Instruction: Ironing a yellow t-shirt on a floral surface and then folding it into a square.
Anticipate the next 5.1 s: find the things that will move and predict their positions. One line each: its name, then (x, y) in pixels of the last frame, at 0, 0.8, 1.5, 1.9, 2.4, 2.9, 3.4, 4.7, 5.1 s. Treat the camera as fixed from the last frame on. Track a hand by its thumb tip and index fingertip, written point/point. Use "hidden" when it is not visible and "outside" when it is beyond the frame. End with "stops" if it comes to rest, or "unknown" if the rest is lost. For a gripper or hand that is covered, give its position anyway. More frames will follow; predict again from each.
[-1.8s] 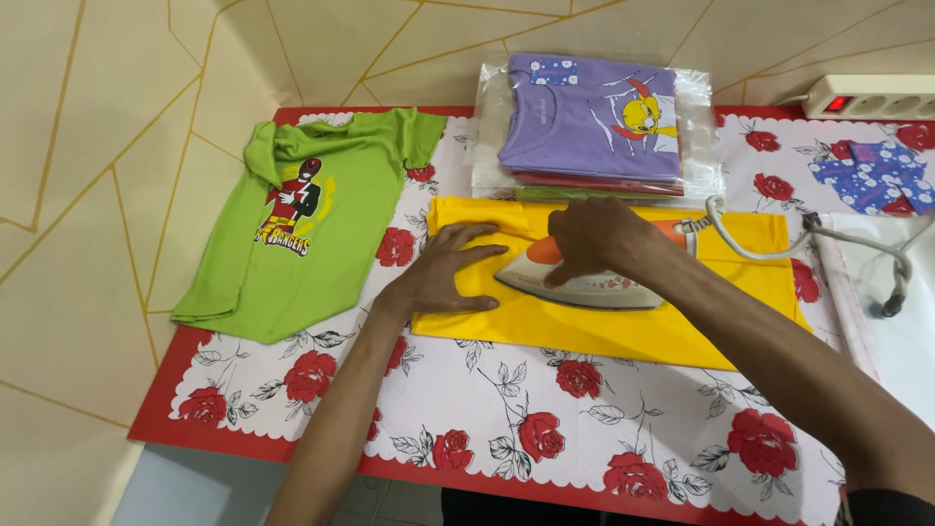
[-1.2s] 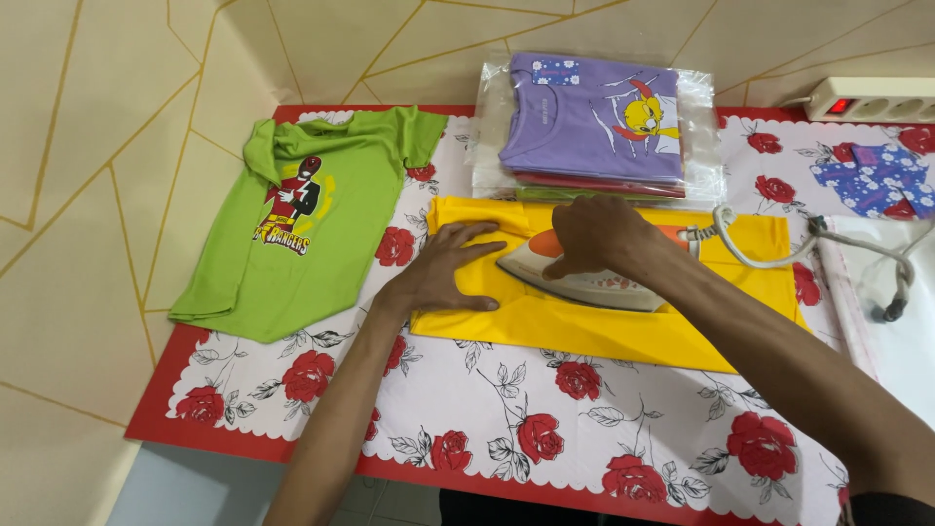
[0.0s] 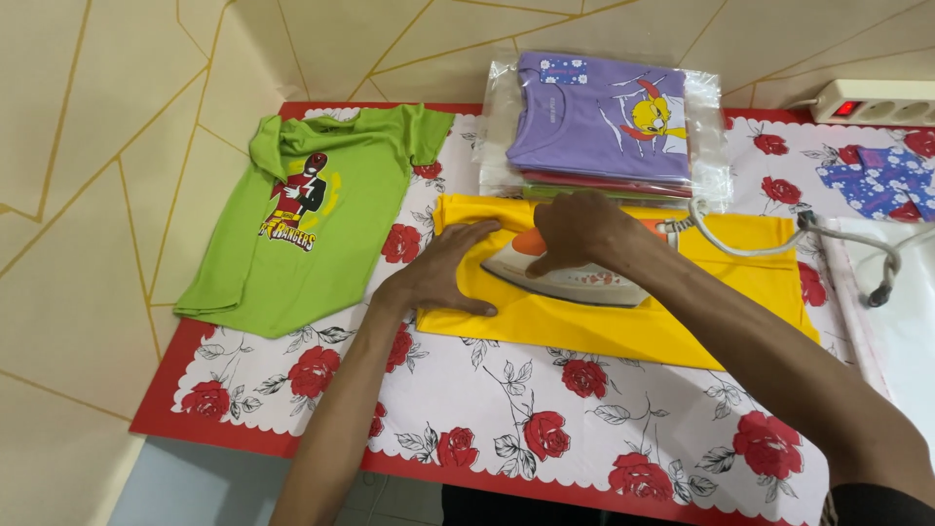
white and orange iron: (576, 269) (586, 269) (570, 263) (562, 265) (555, 265) (545, 264) (532, 262) (656, 275) (666, 275)
left hand: (497, 319)/(501, 230) (480, 324)/(475, 246) (449, 331)/(463, 255) (449, 301)/(460, 249) (443, 308)/(459, 248) (438, 284)/(460, 243) stops
right hand: (530, 279)/(550, 236) (530, 268)/(558, 225) (534, 287)/(543, 242) (521, 285)/(536, 239) (511, 276)/(530, 232) (505, 282)/(518, 237) (489, 281)/(499, 236) (607, 287)/(629, 245) (625, 288)/(630, 254)

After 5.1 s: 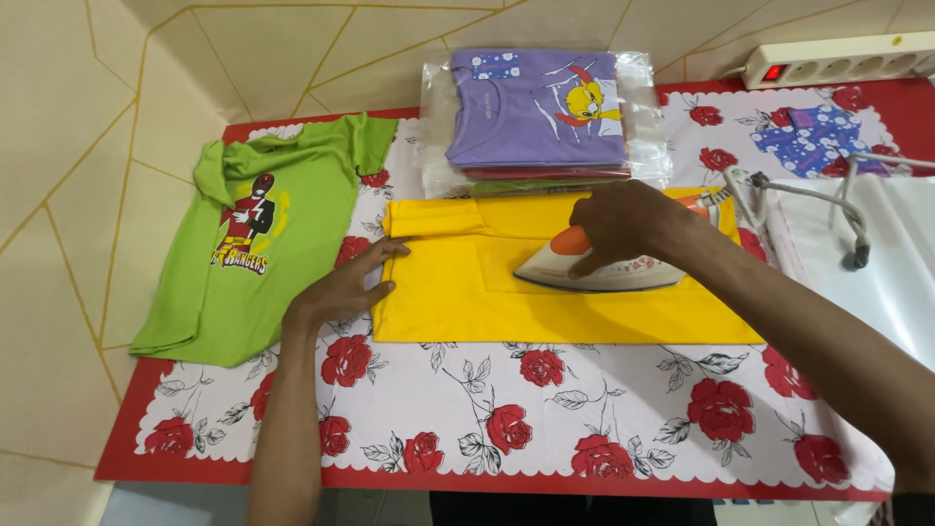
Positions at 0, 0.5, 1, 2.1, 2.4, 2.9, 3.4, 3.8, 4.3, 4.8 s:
white and orange iron: (614, 256) (685, 254) (644, 251) (671, 301) (698, 294) (715, 300) (636, 310) (656, 308) (689, 303) (615, 311)
right hand: (574, 273)/(578, 239) (647, 276)/(647, 237) (612, 277)/(618, 228) (630, 322)/(638, 280) (658, 316)/(664, 272) (673, 325)/(683, 283) (596, 331)/(612, 291) (621, 337)/(634, 293) (645, 321)/(663, 279) (586, 344)/(587, 296)

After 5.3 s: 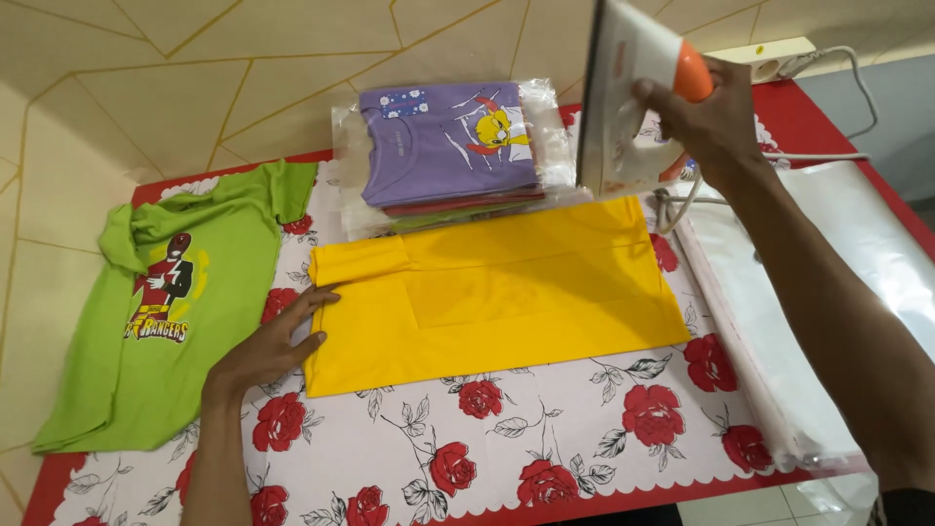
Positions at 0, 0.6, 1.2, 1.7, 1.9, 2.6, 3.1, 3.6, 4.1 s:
yellow t-shirt: (491, 292) (491, 292) (491, 292) (491, 292) (481, 301) (474, 301) (467, 304) (458, 305) (445, 306)
left hand: (327, 331)/(342, 301) (327, 333)/(344, 300) (325, 334)/(343, 300) (340, 306)/(338, 289) (342, 306)/(336, 290) (331, 319)/(324, 295) (335, 367)/(336, 351) (335, 395)/(339, 373) (330, 374)/(337, 360)
right hand: (634, 86)/(646, 89) (658, 56)/(667, 77) (656, 69)/(663, 84) (622, 104)/(648, 93) (471, 229)/(473, 197) (397, 308)/(386, 291) (407, 342)/(387, 332) (400, 387)/(396, 366) (385, 353)/(375, 338)

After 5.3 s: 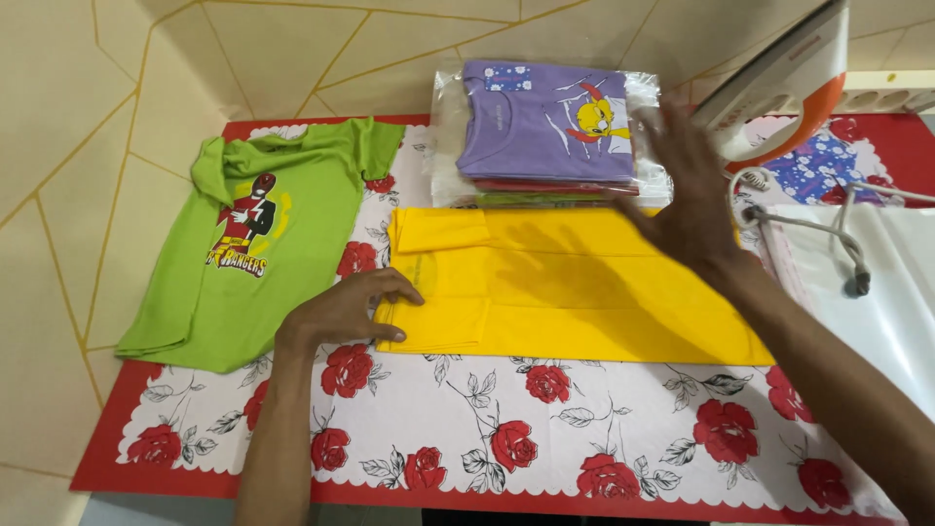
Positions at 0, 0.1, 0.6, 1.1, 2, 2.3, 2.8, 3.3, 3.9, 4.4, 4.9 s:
white and orange iron: (774, 94) (774, 94) (771, 99) (806, 78) (510, 313) (513, 313) (513, 313) (516, 308) (551, 325) (550, 328) (493, 304)
left hand: (405, 340)/(422, 301) (401, 338)/(422, 305) (402, 342)/(424, 306) (396, 345)/(422, 296) (391, 346)/(412, 275) (392, 346)/(412, 275) (393, 345)/(414, 275) (392, 344)/(413, 274) (392, 347)/(412, 275) (392, 347)/(412, 275) (392, 348)/(409, 265)
right hand: (605, 192)/(636, 110) (719, 106)/(808, 35) (834, 88)/(782, 103) (832, 67)/(824, 83) (465, 318)/(486, 282) (472, 323)/(485, 291) (463, 309)/(485, 278) (463, 306)/(483, 270) (504, 325)/(513, 292) (504, 329)/(513, 298) (438, 300)/(457, 271)

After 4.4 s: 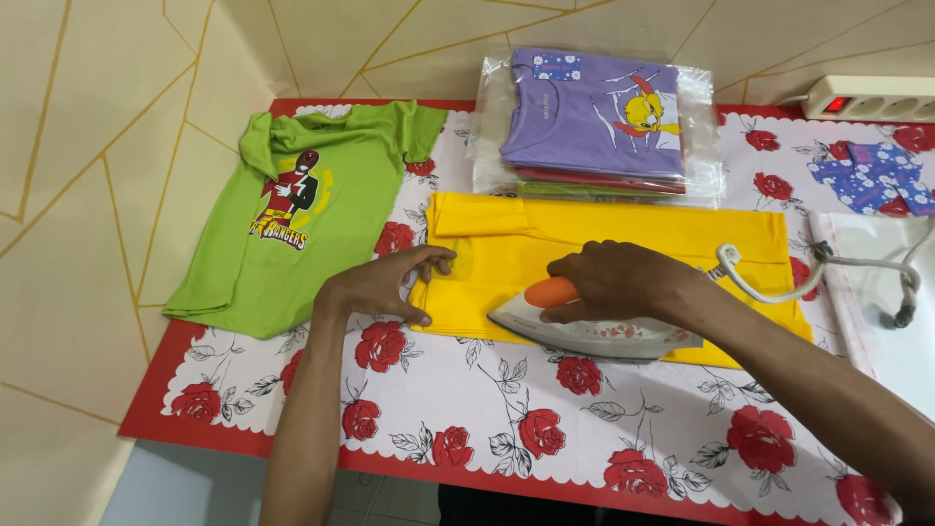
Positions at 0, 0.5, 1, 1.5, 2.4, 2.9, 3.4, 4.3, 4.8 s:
white and orange iron: (590, 319) (534, 291) (521, 296) (518, 301) (517, 305) (513, 308) (534, 295) (552, 292) (557, 297)
left hand: (429, 326)/(452, 257) (429, 327)/(449, 247) (428, 328)/(450, 247) (429, 298)/(449, 247) (432, 287)/(451, 257) stops
right hand: (545, 316)/(553, 287) (482, 282)/(501, 255) (469, 290)/(490, 260) (467, 297)/(486, 263) (466, 302)/(484, 268) (463, 304)/(479, 272) (481, 289)/(500, 258) (498, 282)/(520, 250) (503, 284)/(524, 257)

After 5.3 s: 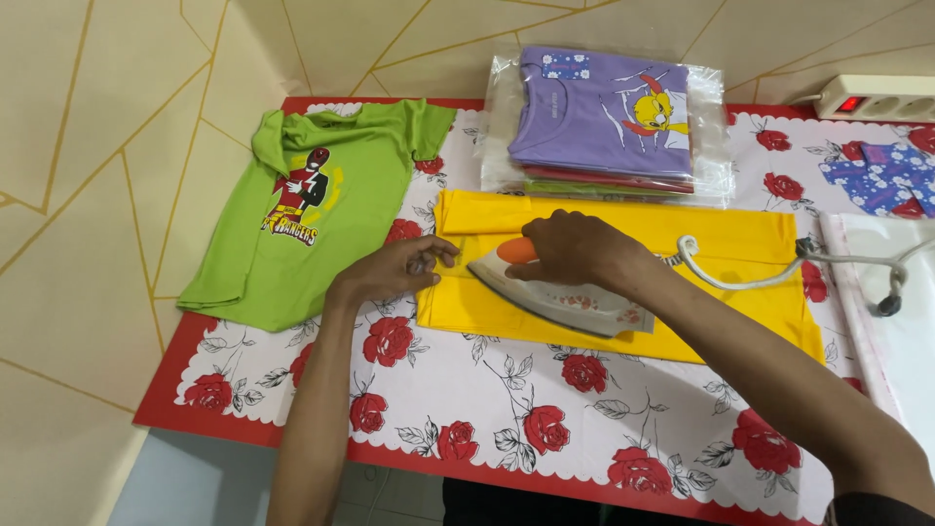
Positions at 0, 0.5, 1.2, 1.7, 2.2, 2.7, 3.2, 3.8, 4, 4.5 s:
white and orange iron: (561, 289) (559, 288) (565, 304) (584, 307) (575, 308) (539, 306) (579, 308) (672, 324) (675, 325) (638, 325)
right hand: (506, 275)/(527, 243) (506, 276)/(528, 242) (514, 295)/(535, 261) (539, 306)/(547, 273) (529, 304)/(535, 275) (491, 303)/(507, 269) (532, 309)/(547, 280) (619, 322)/(638, 295) (625, 324)/(640, 295) (592, 328)/(603, 294)

